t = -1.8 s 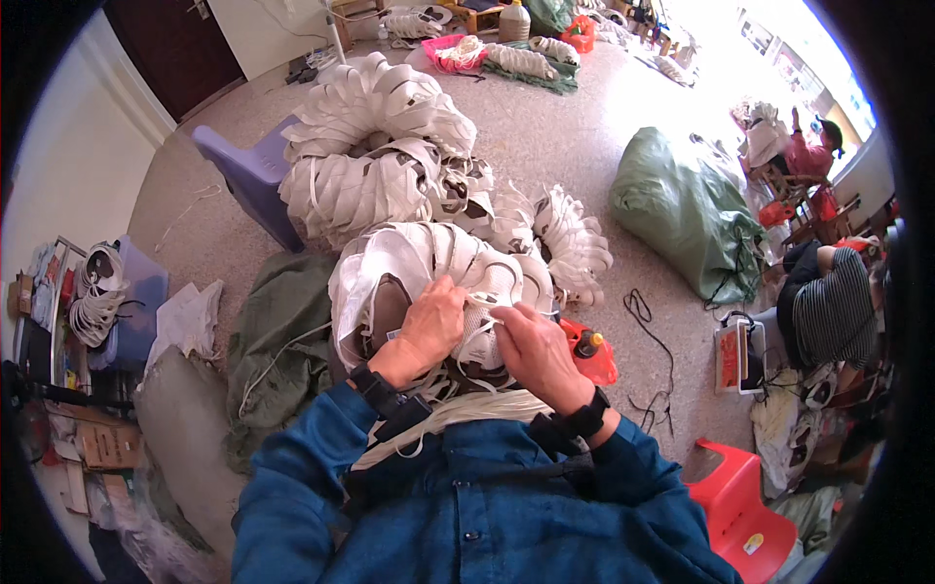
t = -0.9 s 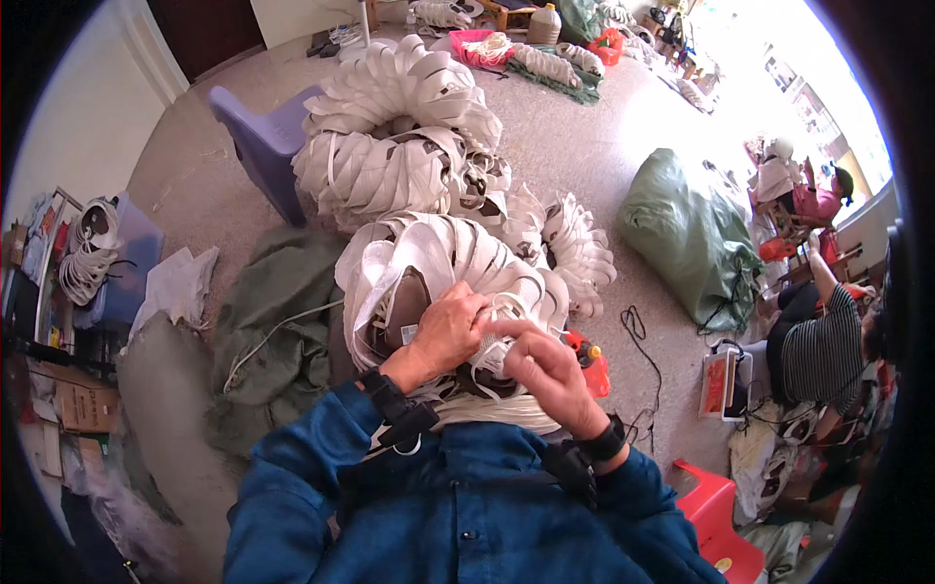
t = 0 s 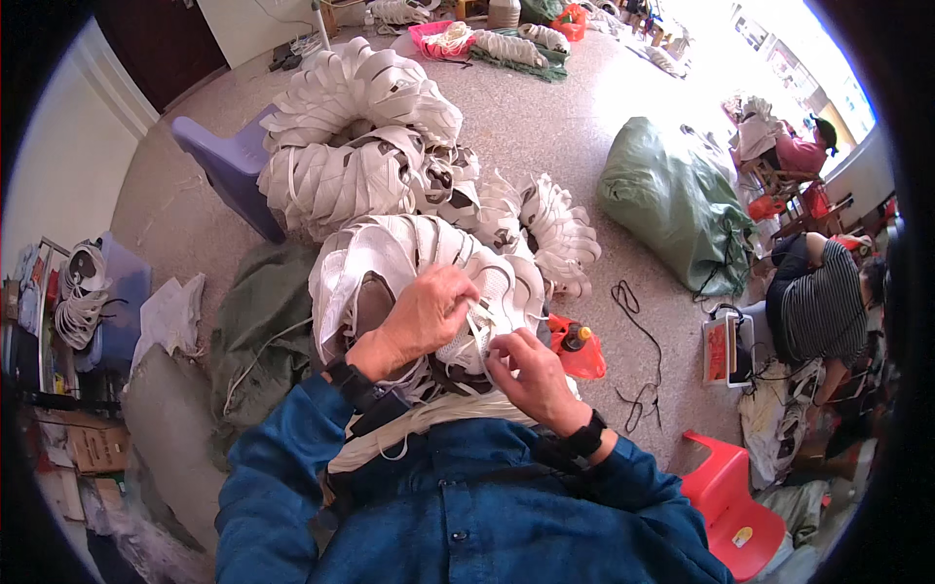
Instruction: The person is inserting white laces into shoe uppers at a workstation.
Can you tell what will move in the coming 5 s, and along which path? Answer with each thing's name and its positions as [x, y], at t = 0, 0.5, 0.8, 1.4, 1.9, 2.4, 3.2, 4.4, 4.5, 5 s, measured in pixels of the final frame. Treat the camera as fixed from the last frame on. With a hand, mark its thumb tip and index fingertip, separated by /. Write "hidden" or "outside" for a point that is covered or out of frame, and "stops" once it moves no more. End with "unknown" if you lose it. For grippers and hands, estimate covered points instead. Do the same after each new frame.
white shoelace: [478, 328] [477, 327] [477, 319] [484, 346] [491, 337] [492, 320] [524, 338] [478, 325] stops
left hand: [466, 302]/[469, 300] [473, 317]/[464, 307] [459, 311]/[458, 302] [476, 310]/[466, 306] [471, 349]/[467, 339] [381, 310]/[396, 297] [483, 340]/[486, 331] [501, 363]/[493, 339] [498, 360]/[493, 338] [492, 342]/[500, 340]
right hand: [497, 360]/[498, 349] [478, 356]/[485, 346] [490, 351]/[494, 345] [513, 379]/[508, 380] [528, 365]/[523, 380] [625, 349]/[600, 355] [719, 378]/[710, 390] [508, 344]/[510, 341] [509, 346]/[511, 341] [501, 359]/[513, 344]

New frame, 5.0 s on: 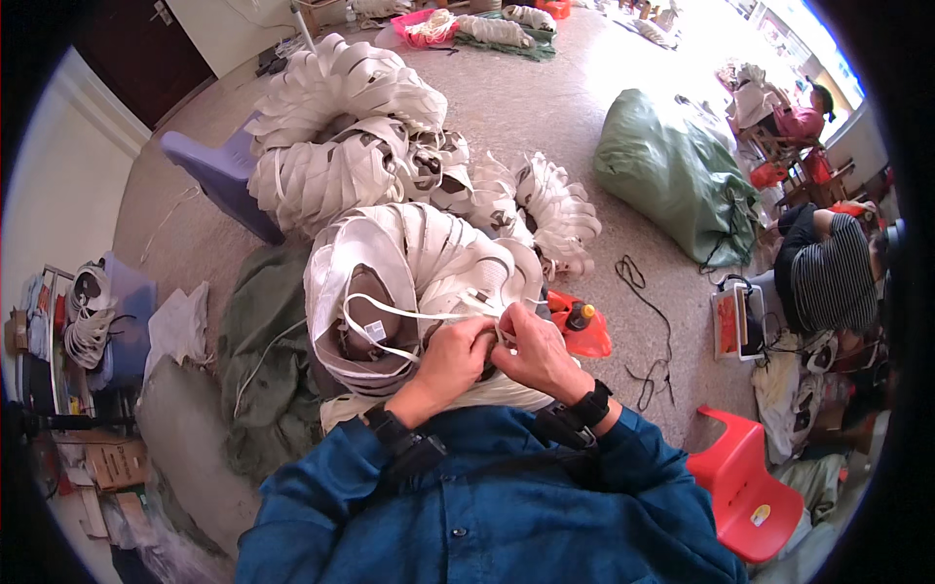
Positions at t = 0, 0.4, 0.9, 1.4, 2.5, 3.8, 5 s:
white shoelace: [476, 310] [451, 323] [467, 303] [493, 303] [457, 324] [475, 290] [506, 298]
left hand: [489, 326]/[497, 323] [360, 346]/[367, 349] [442, 317]/[444, 300] [474, 312]/[475, 301] [289, 363]/[286, 361] [427, 305]/[440, 294] [442, 283]/[439, 282]
right hand: [499, 343]/[511, 327] [504, 333]/[509, 311] [490, 326]/[494, 321] [522, 311]/[523, 309] [499, 335]/[507, 317] [525, 274]/[518, 276] [614, 276]/[609, 272]

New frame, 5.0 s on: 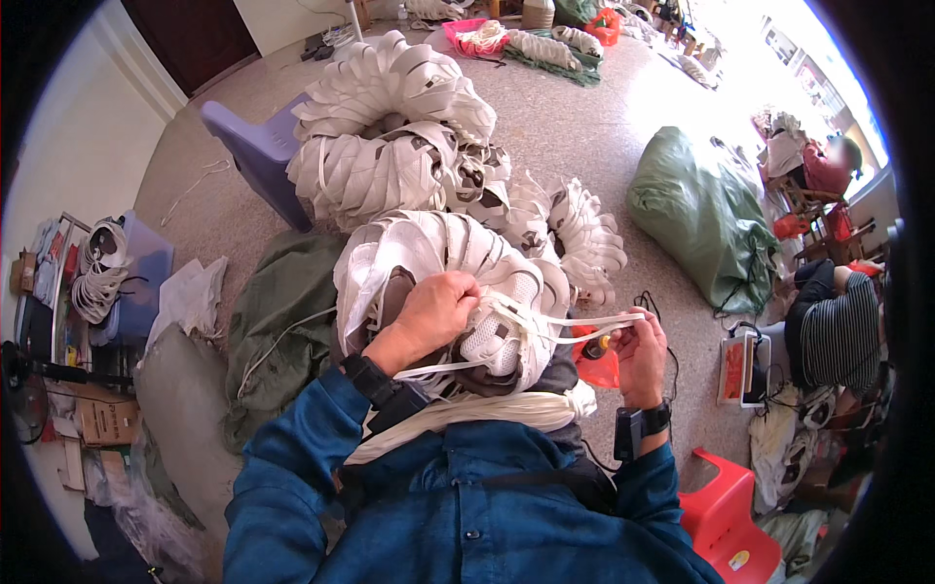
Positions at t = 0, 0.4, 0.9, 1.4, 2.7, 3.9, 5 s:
white shoelace: [533, 320] [500, 272] [477, 300] [490, 307] [484, 306] [493, 315] [515, 338]
left hand: [477, 297]/[473, 295] [480, 321]/[481, 310] [468, 316]/[475, 306] [479, 323]/[477, 316] [474, 315]/[473, 310] [475, 334]/[475, 321] [500, 322]/[494, 316]
right hand: [639, 313]/[635, 308] [534, 221]/[524, 206] [489, 326]/[495, 318] [508, 335]/[518, 335] [505, 337]/[514, 335] [515, 335]/[528, 336] [530, 351]/[535, 346]

